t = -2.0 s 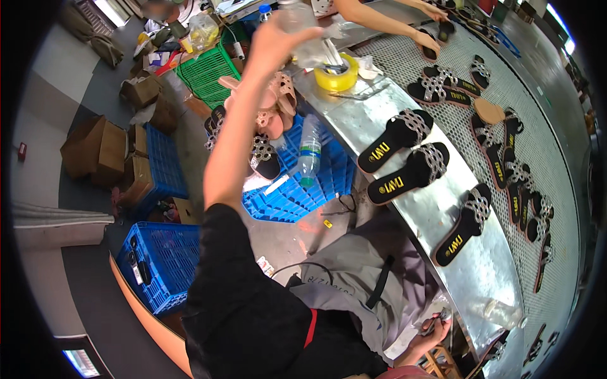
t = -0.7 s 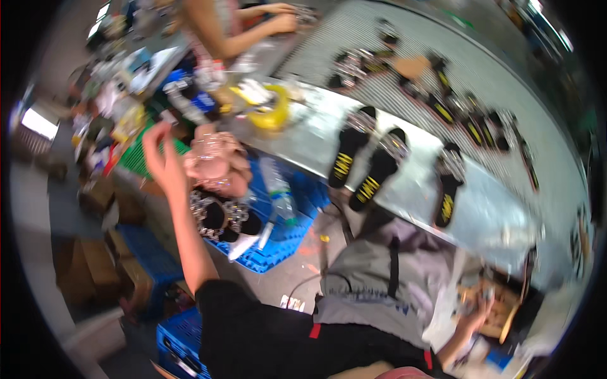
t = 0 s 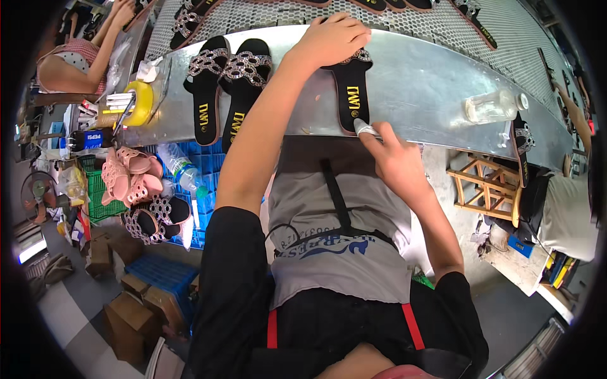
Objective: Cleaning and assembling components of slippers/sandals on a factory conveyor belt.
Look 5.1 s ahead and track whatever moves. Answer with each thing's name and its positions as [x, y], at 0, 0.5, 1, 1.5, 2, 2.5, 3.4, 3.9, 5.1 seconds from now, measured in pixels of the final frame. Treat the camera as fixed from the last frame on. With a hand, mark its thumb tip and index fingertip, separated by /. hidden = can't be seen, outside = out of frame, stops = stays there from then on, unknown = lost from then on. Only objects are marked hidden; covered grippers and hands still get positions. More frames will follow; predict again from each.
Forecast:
black rhinestone sandal: [351, 81] [361, 83] [369, 74] [366, 88] [357, 87] [369, 85] [356, 89] [357, 86] [359, 92]
small grey-white wiping cloth: [364, 127] [356, 125] [349, 87] [368, 138] [364, 128] [395, 134] [381, 126] [379, 119] [381, 135]
left hand: [364, 36]/[365, 29] [367, 36]/[364, 29] [368, 35]/[364, 32] [369, 35]/[365, 34] [363, 37]/[358, 35] [373, 43]/[369, 43] [365, 37]/[361, 34] [364, 34]/[362, 27] [362, 36]/[356, 33]
right hand: [379, 151]/[366, 134] [364, 149]/[360, 138] [359, 122]/[357, 114] [374, 163]/[369, 146] [387, 157]/[370, 140] [414, 156]/[397, 144] [395, 151]/[382, 133] [396, 149]/[381, 133] [396, 148]/[385, 140]

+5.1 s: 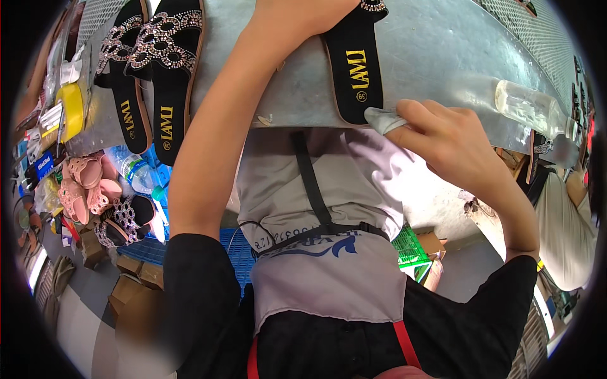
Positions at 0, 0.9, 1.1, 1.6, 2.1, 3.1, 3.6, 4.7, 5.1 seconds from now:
black rhinestone sandal: [354, 49] [357, 57] [350, 57] [356, 53] [358, 58] [362, 56] [359, 59] [367, 68] [366, 71]
small grey-white wiping cloth: [382, 119] [375, 120] [360, 106] [359, 105] [365, 109] [358, 116] [368, 119] [373, 117] [374, 110]
right hand: [402, 139]/[389, 128] [402, 148]/[389, 135] [395, 141]/[379, 126] [396, 134]/[375, 124] [398, 140]/[381, 127] [382, 145]/[367, 132] [390, 143]/[374, 130] [388, 151]/[380, 136] [394, 156]/[378, 130]

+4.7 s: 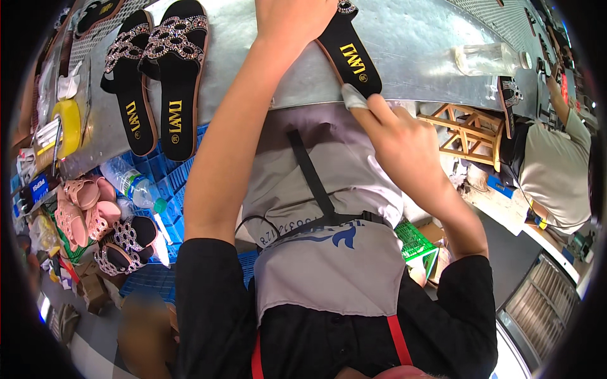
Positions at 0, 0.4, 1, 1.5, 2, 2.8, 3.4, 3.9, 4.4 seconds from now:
black rhinestone sandal: [343, 45] [343, 48] [352, 35] [341, 44] [326, 27] [326, 27] [338, 44] [315, 29] [314, 32]
small grey-white wiping cloth: [354, 97] [354, 91] [403, 129] [524, 91] [514, 55] [528, 90] [538, 75] [378, 98] [367, 91]
left hand: outside outside outside outside [164, 9]/outside [238, 75]/[285, 78] [348, 24]/[342, 18] [358, 108]/[369, 48] [353, 110]/[363, 50]
right hand: [373, 124]/[363, 111] [379, 127]/[360, 106] [410, 150]/[400, 132] [516, 88]/[525, 85] [503, 47]/[512, 45] [529, 81]/[525, 82] [526, 66]/[524, 67] [383, 127]/[381, 103] [370, 128]/[370, 106]

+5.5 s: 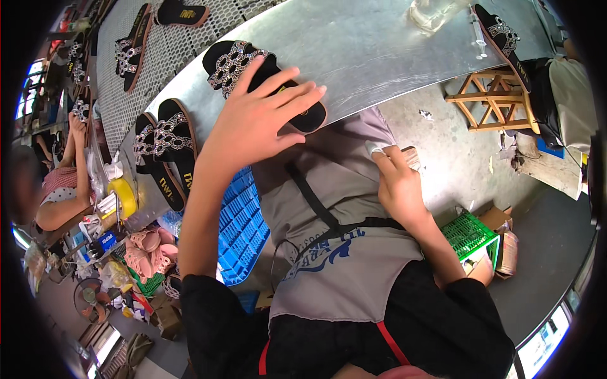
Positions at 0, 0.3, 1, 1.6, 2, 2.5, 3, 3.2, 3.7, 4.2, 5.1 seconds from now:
black rhinestone sandal: [266, 83] [280, 94] [295, 111] [292, 105] [296, 103] [294, 104] [302, 110] [303, 109] [303, 103] stops
small grey-white wiping cloth: [375, 149] [379, 140] [340, 67] [332, 58] [351, 80] [319, 71] [311, 66] [309, 57] [314, 69] [311, 63] [315, 57]
left hand: [298, 132]/[320, 85] [328, 104]/[330, 65] [330, 86]/[319, 50] [328, 85]/[316, 48] [328, 74]/[308, 42] [302, 103]/[267, 88] [302, 116]/[279, 96] [303, 122]/[281, 97] [303, 120]/[281, 97] [303, 117]/[282, 95] [307, 115]/[285, 90]
right hand: [386, 173]/[374, 154] [390, 164]/[379, 144] [347, 93]/[342, 77] [344, 89]/[337, 73] [369, 104]/[355, 87] [343, 97]/[325, 75] [327, 97]/[316, 76] [323, 89]/[315, 70] [326, 102]/[320, 84] [326, 99]/[318, 82] [336, 88]/[321, 66]

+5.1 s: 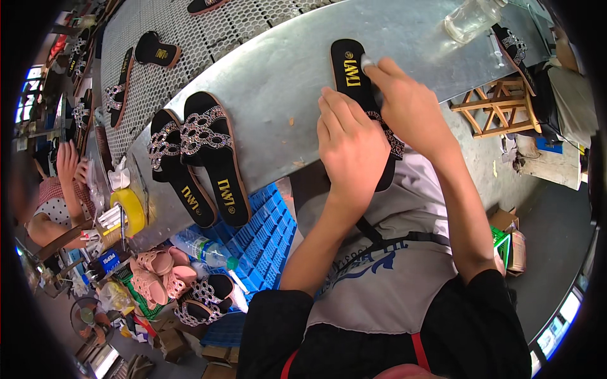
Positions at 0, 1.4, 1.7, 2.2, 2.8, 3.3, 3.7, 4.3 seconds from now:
black rhinestone sandal: [360, 102] [363, 114] [351, 111] outside outside stops
small grey-white wiping cloth: [367, 63] [454, 117] [424, 146] [430, 142] [518, 23] [489, 4] outside outside
left hand: [359, 121]/[339, 94] [341, 138]/[316, 111] [385, 169]/[374, 128] [328, 17]/outside [367, 123]/[362, 98] [360, 121]/[359, 97] [363, 128]/[362, 109] [239, 222]/[223, 214]
right hand: [388, 94]/[372, 72] [458, 126]/[447, 112] [428, 152]/[420, 151] [426, 144]/[427, 150] [505, 17]/[514, 11] outside outside outside

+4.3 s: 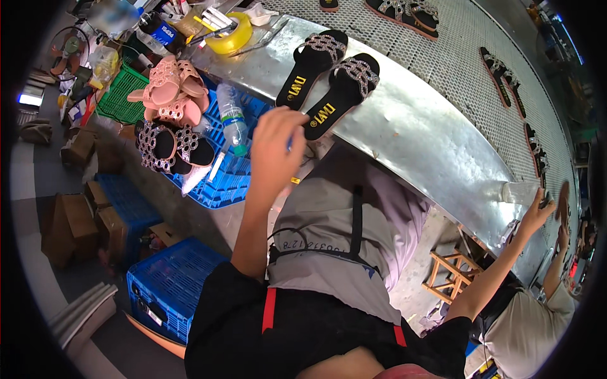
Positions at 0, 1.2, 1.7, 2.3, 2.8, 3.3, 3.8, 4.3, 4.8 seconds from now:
black rhinestone sandal: [311, 68] [392, 97] [398, 102] stops
black rhinestone sandal: [342, 95] [368, 130] [370, 136] [375, 137] [375, 137] [375, 138] [379, 142] stops
small grey-white wiping cloth: [544, 199] [457, 199] [412, 158] [411, 157] [419, 168] [418, 156] [420, 155] [426, 156] [423, 160]
left hand: [305, 134]/[306, 118] [381, 117]/[412, 99] [388, 132]/[410, 111] [394, 138]/[416, 113] [396, 140]/[417, 115] [403, 138]/[420, 116] [399, 136]/[421, 118] stops
right hand: [540, 189]/[546, 197] [456, 209]/[456, 202] [408, 181]/[412, 166] [406, 184]/[409, 169] [412, 192]/[416, 178] [411, 184]/[414, 171] [414, 183]/[416, 168] [420, 185]/[421, 167] [415, 184]/[419, 171]

